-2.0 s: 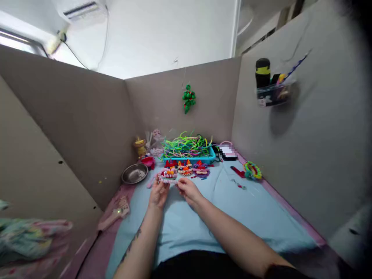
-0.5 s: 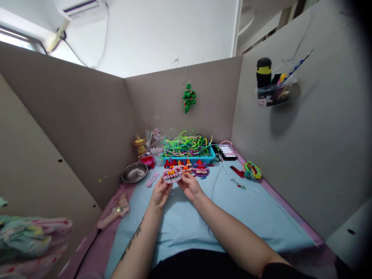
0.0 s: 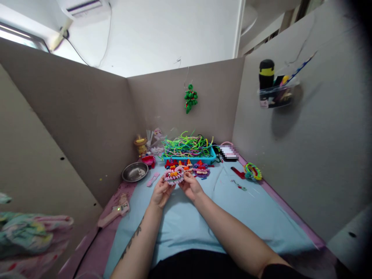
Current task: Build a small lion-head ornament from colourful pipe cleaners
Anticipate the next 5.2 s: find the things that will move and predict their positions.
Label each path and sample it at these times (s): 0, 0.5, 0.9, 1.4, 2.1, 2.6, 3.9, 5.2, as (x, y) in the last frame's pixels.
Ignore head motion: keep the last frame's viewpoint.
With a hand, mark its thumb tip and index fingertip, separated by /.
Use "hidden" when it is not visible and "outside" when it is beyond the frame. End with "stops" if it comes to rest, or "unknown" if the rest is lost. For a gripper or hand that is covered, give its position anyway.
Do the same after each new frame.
pink pipe-cleaner lion-head ornament: (174, 177) (173, 182) (177, 182) (178, 183) (177, 186) stops
left hand: (169, 182)/(168, 173) (160, 175)/(169, 173) (168, 179)/(167, 174) (176, 185)/(174, 177) (174, 182)/(176, 186) (174, 182)/(176, 184) stops
right hand: (183, 176)/(186, 175) (182, 177)/(183, 174) (181, 181)/(182, 177) (181, 184)/(178, 180) (179, 184)/(180, 186) (180, 182)/(178, 183) (179, 182)/(177, 184) (178, 183)/(175, 185)

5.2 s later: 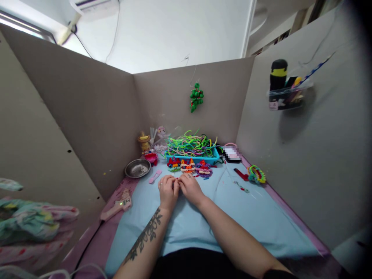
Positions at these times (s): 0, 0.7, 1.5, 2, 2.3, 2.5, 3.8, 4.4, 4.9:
pink pipe-cleaner lion-head ornament: (178, 185) (176, 186) (178, 188) (177, 190) (177, 190) (176, 191) (176, 194) stops
left hand: (176, 182)/(178, 181) (168, 187)/(170, 187) (172, 187)/(173, 190) (173, 185)/(174, 189) (172, 185)/(174, 189) (172, 185)/(175, 188) (177, 191)/(176, 194) stops
right hand: (181, 182)/(178, 183) (184, 173)/(184, 175) (179, 182)/(179, 184) (179, 184)/(176, 185) (179, 184)/(176, 186) (179, 185)/(177, 187) (179, 191)/(178, 192) (180, 188)/(178, 190) (180, 192)/(179, 194)

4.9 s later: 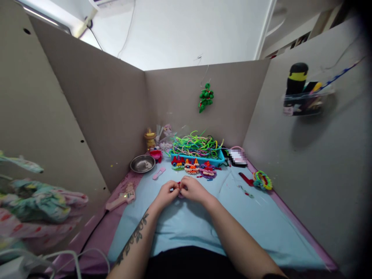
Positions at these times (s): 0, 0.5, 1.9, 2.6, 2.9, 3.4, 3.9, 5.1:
pink pipe-cleaner lion-head ornament: (180, 191) (181, 190) (182, 192) (182, 192) (182, 191) (182, 190) (182, 178) (177, 184)
left hand: (179, 190)/(180, 192) (180, 189)/(181, 191) (182, 188)/(183, 190) (181, 187)/(181, 188) (180, 187)/(181, 188) (182, 182)/(181, 184) (181, 184)/(177, 170) (180, 180)/(178, 175)
right hand: (183, 190)/(182, 192) (185, 188)/(181, 187) (185, 187)/(183, 185) (185, 188)/(183, 188) (185, 185)/(183, 186) (183, 186)/(183, 187) (189, 174)/(187, 172) (183, 180)/(183, 180)

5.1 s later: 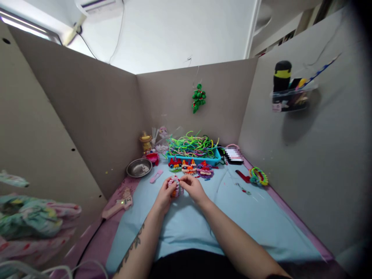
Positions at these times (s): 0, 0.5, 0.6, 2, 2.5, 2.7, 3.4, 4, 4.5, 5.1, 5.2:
pink pipe-cleaner lion-head ornament: (174, 187) (175, 187) (175, 188) (176, 190) (176, 184) (179, 177) (177, 176) (172, 177) stops
left hand: (176, 182)/(175, 177) (178, 183)/(175, 178) (177, 183)/(175, 178) (176, 182)/(180, 183) (168, 175)/(175, 176) (171, 182)/(168, 169) (173, 183)/(167, 172) (168, 181)/(164, 175) stops
right hand: (180, 182)/(180, 182) (182, 183)/(181, 185) (180, 182)/(181, 184) (181, 184)/(182, 186) (184, 179)/(184, 179) (186, 175)/(186, 174) (183, 178)/(185, 177) (181, 184)/(184, 176) (179, 184)/(177, 184) stops

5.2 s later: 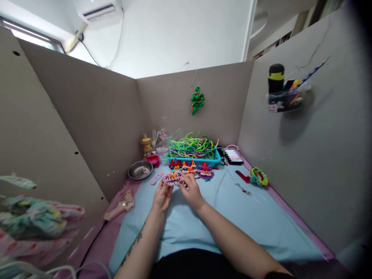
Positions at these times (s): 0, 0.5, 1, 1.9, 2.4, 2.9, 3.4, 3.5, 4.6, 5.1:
left hand: (169, 181)/(167, 177) (167, 182)/(166, 177) (173, 185)/(170, 175) (165, 182)/(164, 176) (166, 183)/(165, 176) (168, 183)/(166, 176) (171, 183)/(165, 172) (176, 185)/(164, 171) (179, 187)/(169, 175) (175, 184)/(162, 173)
right hand: (180, 184)/(179, 184) (181, 186)/(179, 179) (183, 185)/(179, 181) (182, 186)/(182, 179) (180, 187)/(179, 186) (181, 188)/(179, 187) (182, 187)/(178, 186) (181, 187)/(178, 186) (181, 180)/(181, 176) (175, 187)/(177, 188)

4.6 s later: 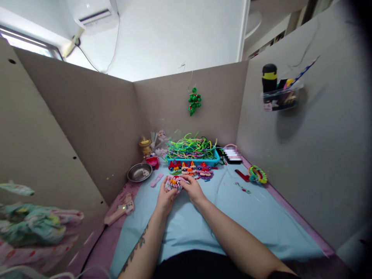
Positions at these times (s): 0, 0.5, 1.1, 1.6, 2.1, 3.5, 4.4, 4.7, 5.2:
pink pipe-cleaner lion-head ornament: (174, 184) (169, 182) (170, 181) (170, 181) (170, 182) (181, 183) stops
left hand: (178, 188)/(169, 176) (174, 185)/(162, 175) (175, 185)/(162, 176) (174, 185)/(163, 177) (171, 184)/(164, 179) (178, 187)/(169, 178) (178, 187)/(180, 183) stops
right hand: (180, 181)/(180, 177) (175, 188)/(177, 189) (177, 190)/(178, 190) (176, 186)/(179, 186) (176, 192)/(174, 192) (181, 186)/(180, 173) (179, 189)/(177, 175) (180, 187)/(176, 175) (181, 185)/(178, 174)

